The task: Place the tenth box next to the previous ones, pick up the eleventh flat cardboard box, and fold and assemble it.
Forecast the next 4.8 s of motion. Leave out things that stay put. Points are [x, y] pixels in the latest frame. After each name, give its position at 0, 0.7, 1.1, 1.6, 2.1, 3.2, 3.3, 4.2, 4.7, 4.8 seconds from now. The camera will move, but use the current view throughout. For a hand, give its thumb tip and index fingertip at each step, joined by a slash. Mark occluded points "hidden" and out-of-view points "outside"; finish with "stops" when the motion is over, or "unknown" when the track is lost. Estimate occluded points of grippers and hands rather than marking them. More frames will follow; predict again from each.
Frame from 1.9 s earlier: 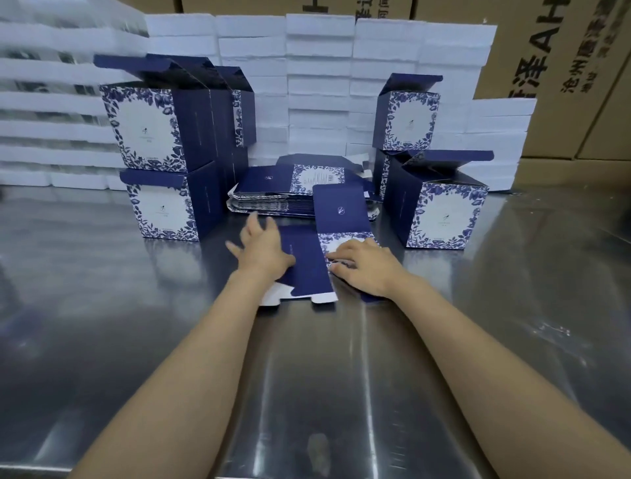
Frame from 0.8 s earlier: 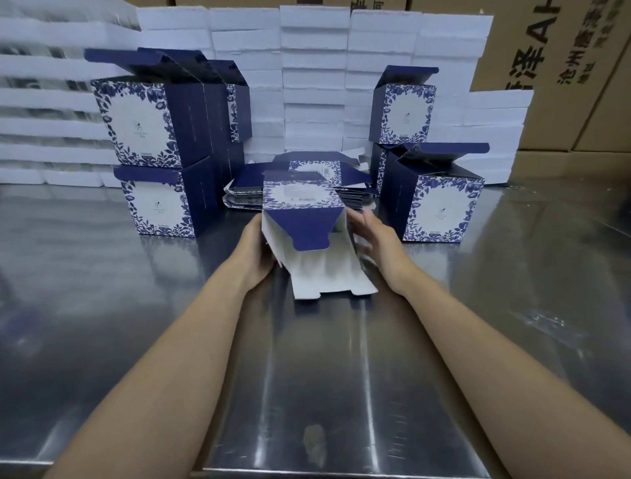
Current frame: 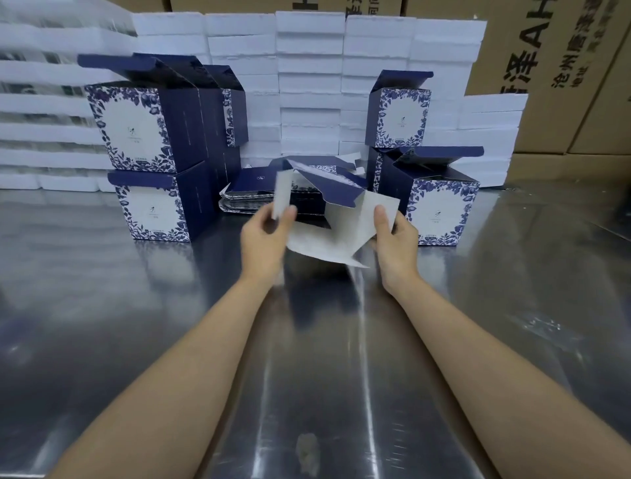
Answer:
navy floral cardboard box: [327, 209] [312, 199] [317, 205] [325, 211] [339, 211] [346, 215] [345, 214] [349, 214] [318, 186] [319, 206]
left hand: [294, 210]/[290, 208] [266, 206]/[271, 220] [278, 201]/[276, 204] [301, 220]/[292, 212] [317, 251]/[321, 195] [341, 256]/[328, 190] [342, 257]/[330, 192] [323, 226]/[304, 180] [275, 213]/[284, 211] [260, 233]/[269, 227]
right hand: [378, 209]/[371, 209] [350, 241]/[355, 194] [351, 224]/[362, 192] [364, 218]/[347, 192] [375, 208]/[354, 180] [361, 213]/[373, 175] [362, 213]/[375, 176] [388, 204]/[398, 172] [368, 241]/[352, 240] [372, 249]/[355, 250]

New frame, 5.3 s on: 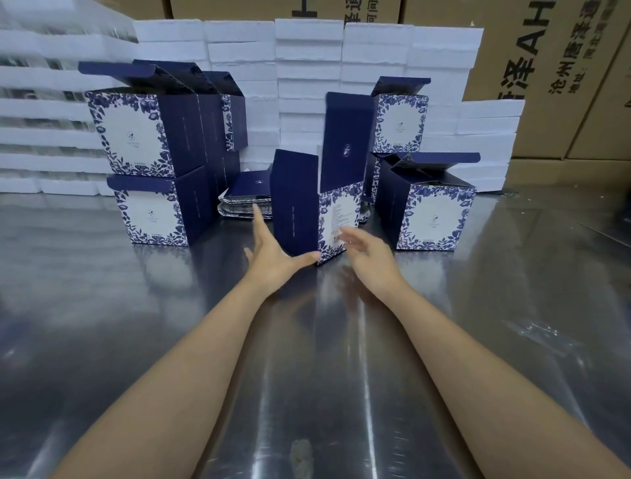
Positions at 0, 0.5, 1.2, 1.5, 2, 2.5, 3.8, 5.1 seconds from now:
navy floral cardboard box: [317, 209] [316, 209] [327, 220] [328, 229] [330, 246] [330, 246] [325, 252] [325, 247]
left hand: [318, 251]/[253, 205] [311, 244]/[257, 214] [300, 221]/[276, 199] [313, 219]/[305, 187] [281, 200]/[299, 185] [290, 204]/[307, 208] [282, 204]/[301, 201] [318, 192]/[317, 194]
right hand: [352, 250]/[340, 230] [351, 253]/[344, 224] [364, 227]/[357, 218] [373, 203]/[355, 183] [369, 199]/[357, 195] [371, 198]/[342, 206] [374, 206]/[370, 181] [344, 195]/[345, 195]

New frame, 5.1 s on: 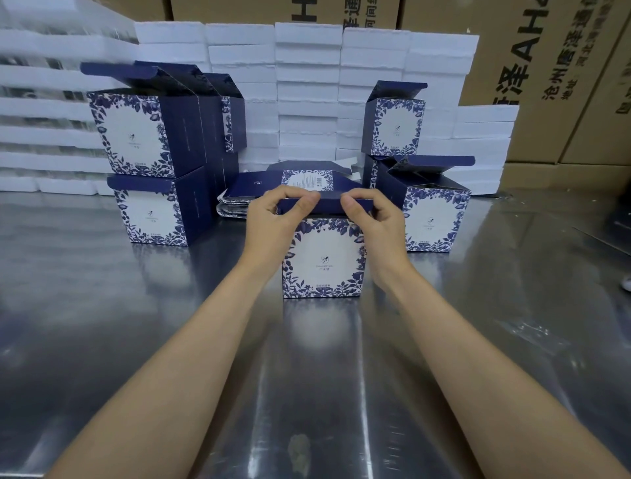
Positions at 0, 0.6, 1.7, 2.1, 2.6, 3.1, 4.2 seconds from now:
navy floral cardboard box: [323, 247] [318, 249] [325, 244] [326, 207] [327, 225] [324, 233] [316, 215]
left hand: [317, 193]/[316, 195] [326, 199]/[325, 190] [309, 200]/[312, 207] [315, 221]/[286, 169] [328, 223]/[287, 182] [316, 206]/[296, 186] [280, 188]/[287, 167]
right hand: [342, 197]/[343, 196] [335, 197]/[334, 195] [358, 196]/[355, 201] [351, 218]/[364, 172] [332, 220]/[372, 174] [349, 207]/[357, 193] [357, 194]/[354, 178]

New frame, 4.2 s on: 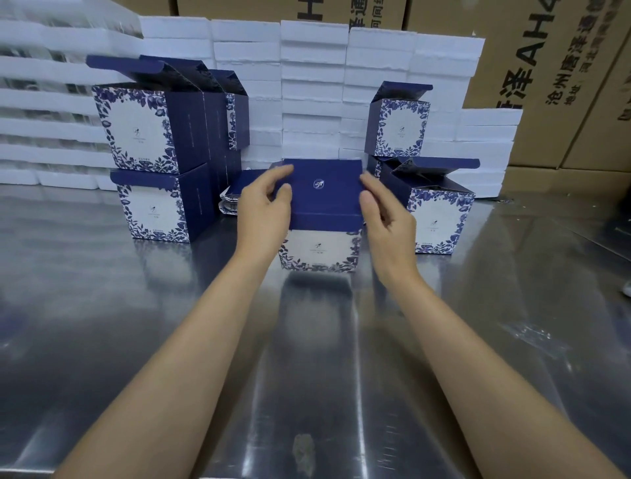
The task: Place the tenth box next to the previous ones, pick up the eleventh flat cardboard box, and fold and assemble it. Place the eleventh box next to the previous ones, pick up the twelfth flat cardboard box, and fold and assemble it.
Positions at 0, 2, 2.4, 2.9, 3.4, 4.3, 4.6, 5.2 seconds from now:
navy floral cardboard box: [321, 214] [412, 129] stops
navy floral cardboard box: [246, 181] [246, 181] [246, 181] [292, 181] [283, 132] [308, 264] [309, 269] [301, 255]
left hand: [286, 187]/[293, 166] [351, 127]/[358, 119] [312, 225]/[311, 246] [314, 228]/[308, 242] [281, 212]/[280, 213] [240, 213]/[243, 210] [315, 250]/[309, 240] [254, 225]/[257, 216]
right hand: [363, 194]/[360, 178] [349, 247]/[337, 253] [338, 225]/[328, 221] [333, 204]/[323, 185] [349, 152]/[346, 146] [297, 261]/[297, 246] [308, 257]/[304, 236] [365, 230]/[359, 218]

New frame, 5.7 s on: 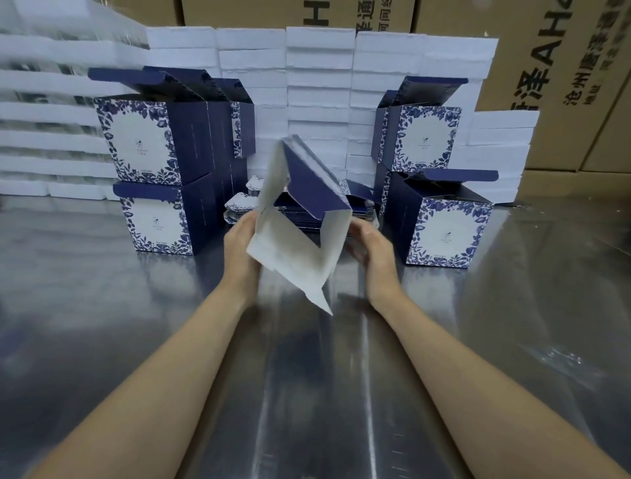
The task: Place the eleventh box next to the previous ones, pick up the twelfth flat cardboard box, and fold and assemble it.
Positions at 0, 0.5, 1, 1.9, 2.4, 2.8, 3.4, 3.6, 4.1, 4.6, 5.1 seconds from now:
navy floral cardboard box: [301, 225] [312, 226] [333, 233] [310, 211] [316, 219] [333, 224] [345, 223] stops
left hand: [259, 216]/[273, 216] [272, 228]/[282, 232] [297, 220]/[302, 232] [261, 217]/[261, 242] [281, 227]/[278, 215] [292, 236]/[294, 195] [301, 262]/[324, 220] [312, 264]/[332, 223] [320, 260]/[328, 216] [335, 265]/[331, 217] [340, 269]/[333, 215]
right hand: [358, 227]/[339, 219] [306, 255]/[351, 196] [364, 225]/[386, 209] [335, 238]/[357, 199] [344, 237]/[353, 206] [369, 225]/[356, 195] [376, 229]/[376, 188] [390, 226]/[389, 185] [353, 224]/[367, 193] [358, 222]/[384, 189] [372, 218]/[396, 190]

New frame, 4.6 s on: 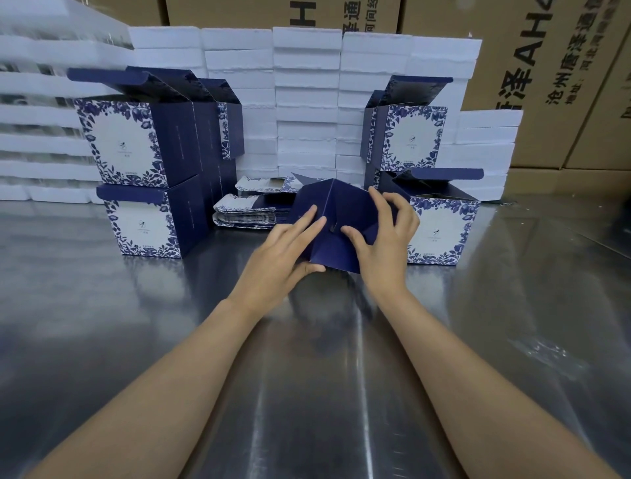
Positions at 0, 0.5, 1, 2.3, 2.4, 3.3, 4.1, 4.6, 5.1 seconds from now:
navy floral cardboard box: [333, 225] [337, 226] [323, 226] [308, 191] [309, 191] [319, 210] [313, 217] [319, 235] [363, 254]
left hand: [324, 265]/[320, 217] [329, 268]/[322, 215] [307, 252]/[300, 195] [248, 237]/[257, 216] [259, 224]/[257, 214] [285, 238]/[282, 221] [275, 248]/[282, 204] [301, 232]/[304, 221] [353, 237]/[350, 232]
right hand: [347, 222]/[372, 188] [361, 218]/[384, 189] [341, 237]/[352, 201] [365, 231]/[360, 218] [344, 234]/[350, 216] [354, 250]/[352, 225] [313, 250]/[302, 248] [343, 247]/[329, 240] [342, 238]/[335, 235]

